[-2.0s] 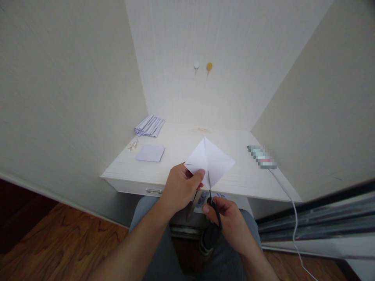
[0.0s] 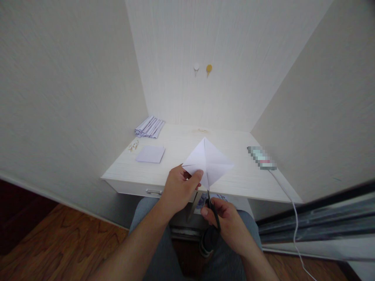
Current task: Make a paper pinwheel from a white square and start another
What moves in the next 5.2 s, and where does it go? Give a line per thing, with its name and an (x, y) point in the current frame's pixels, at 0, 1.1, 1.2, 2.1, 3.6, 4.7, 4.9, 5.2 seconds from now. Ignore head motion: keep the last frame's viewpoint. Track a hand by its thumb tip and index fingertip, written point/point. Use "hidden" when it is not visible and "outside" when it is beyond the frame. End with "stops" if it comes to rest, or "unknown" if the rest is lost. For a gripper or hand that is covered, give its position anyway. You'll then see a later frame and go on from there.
white paper square with diagonal cuts: (207, 164) (202, 184) (202, 184) (210, 177) (197, 158) (201, 161) stops
black-handled scissors: (210, 203) (230, 181) (229, 182) (235, 181) (213, 201) (208, 202) stops
left hand: (203, 171)/(201, 180) (191, 186)/(192, 187) (191, 187)/(191, 190) (199, 176)/(196, 176) (195, 168)/(194, 176) (199, 171)/(197, 183) stops
right hand: (200, 208)/(208, 216) (215, 187)/(215, 189) (215, 186)/(215, 191) (220, 183)/(223, 189) (203, 206)/(206, 214) (198, 211)/(210, 218) (199, 209)/(212, 221) (198, 207)/(212, 222)

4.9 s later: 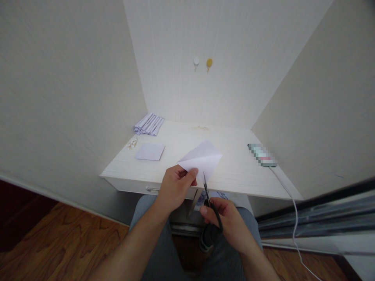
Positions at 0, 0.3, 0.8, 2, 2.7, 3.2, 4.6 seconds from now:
white paper square with diagonal cuts: (201, 158) (200, 158) (200, 157) (204, 165) (205, 166) (205, 170) (203, 140)
black-handled scissors: (208, 199) (208, 198) (208, 197) (209, 196) (209, 195) (209, 195) (214, 132)
left hand: (198, 169)/(197, 180) (198, 168)/(195, 179) (197, 168)/(196, 180) (200, 175)/(198, 185) (201, 176)/(199, 187) (201, 176)/(200, 187) (199, 144)/(191, 133)
right hand: (199, 207)/(212, 219) (198, 205)/(212, 219) (198, 205)/(213, 220) (197, 203)/(211, 214) (198, 201)/(211, 214) (197, 202)/(211, 215) (207, 138)/(208, 139)

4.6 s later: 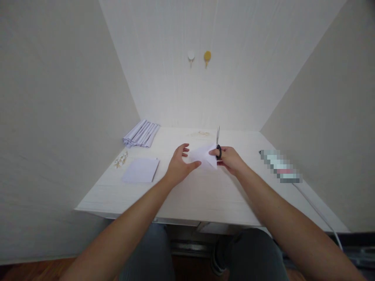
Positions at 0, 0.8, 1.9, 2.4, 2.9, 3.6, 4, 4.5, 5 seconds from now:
white paper square with diagonal cuts: (204, 155) (199, 163) (189, 137) (182, 72) (193, 96) (187, 85) (189, 83) (196, 83) (197, 83)
black-handled scissors: (218, 145) (207, 148) (212, 146) (233, 86) (200, 157) (202, 161) stops
left hand: (200, 163)/(189, 146) (198, 163)/(198, 163) (190, 138)/(187, 137) (186, 67)/(183, 70) (195, 95)/(190, 98) (189, 82)/(185, 86) (190, 79)/(188, 84) (199, 79)/(194, 86) (201, 76)/(196, 83)
right hand: (209, 153)/(210, 153) (202, 159)/(201, 159) (205, 154)/(212, 157) (219, 105)/(226, 115) (207, 166)/(208, 166) (207, 157)/(204, 156) (204, 109)/(200, 105) (209, 110)/(209, 108) (211, 110)/(212, 106)

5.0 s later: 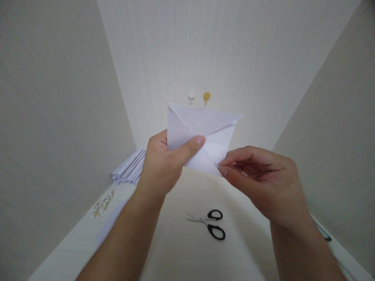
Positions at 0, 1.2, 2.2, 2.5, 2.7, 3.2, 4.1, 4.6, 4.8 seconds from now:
white paper square with diagonal cuts: (202, 137) (201, 136) (215, 139) (204, 136) (201, 136) (202, 137) (208, 138) (218, 148) (220, 162)
left hand: (209, 135)/(200, 135) (209, 133)/(201, 133) (209, 140)/(211, 137) (210, 143)/(206, 141) (205, 140)/(202, 142) (205, 142)/(203, 144) (208, 143)/(204, 149) (210, 151)/(209, 159) (214, 164)/(212, 172)
right hand: (220, 169)/(222, 166) (222, 165)/(232, 165) (240, 146)/(243, 142) (226, 155)/(228, 151) (232, 164)/(228, 156) (228, 166)/(227, 163) (228, 164)/(233, 160) (236, 154)/(254, 137) (231, 159)/(236, 136)

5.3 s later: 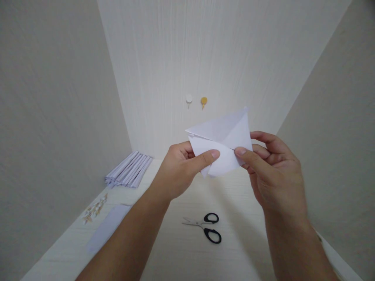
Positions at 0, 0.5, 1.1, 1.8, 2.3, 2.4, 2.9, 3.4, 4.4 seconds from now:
white paper square with diagonal cuts: (223, 144) (205, 146) (205, 149) (207, 149) (211, 151) (210, 150) (218, 171) (222, 147) (205, 147)
left hand: (222, 155)/(220, 151) (211, 145)/(207, 142) (209, 149)/(206, 146) (211, 148)/(208, 146) (212, 151)/(206, 154) (211, 150)/(203, 156) (221, 172)/(216, 174) (224, 154)/(222, 155) (208, 147)/(205, 147)
right hand: (237, 149)/(248, 137) (236, 164)/(235, 154) (232, 173)/(230, 171) (229, 170)/(231, 167) (225, 173)/(243, 158) (225, 173)/(245, 158) (227, 166)/(231, 153) (237, 150)/(250, 140) (232, 174)/(229, 171)

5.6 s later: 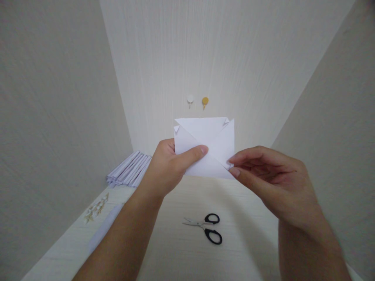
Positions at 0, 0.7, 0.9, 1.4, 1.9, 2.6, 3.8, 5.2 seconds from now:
white paper square with diagonal cuts: (206, 148) (207, 148) (205, 147) (194, 226) outside outside (191, 161) (170, 124)
black-handled scissors: (204, 226) (204, 226) (204, 226) (204, 226) (204, 226) hidden (206, 204) (238, 179)
left hand: (208, 148)/(205, 147) (209, 149)/(207, 149) (208, 148)/(204, 148) (198, 230)/(194, 215) outside outside (195, 163)/(191, 157) (182, 123)/(173, 113)
right hand: (230, 169)/(231, 163) (230, 170)/(231, 164) (231, 168)/(231, 163) (226, 248)/(224, 223) outside outside (213, 218)/(214, 222) (234, 200)/(247, 195)

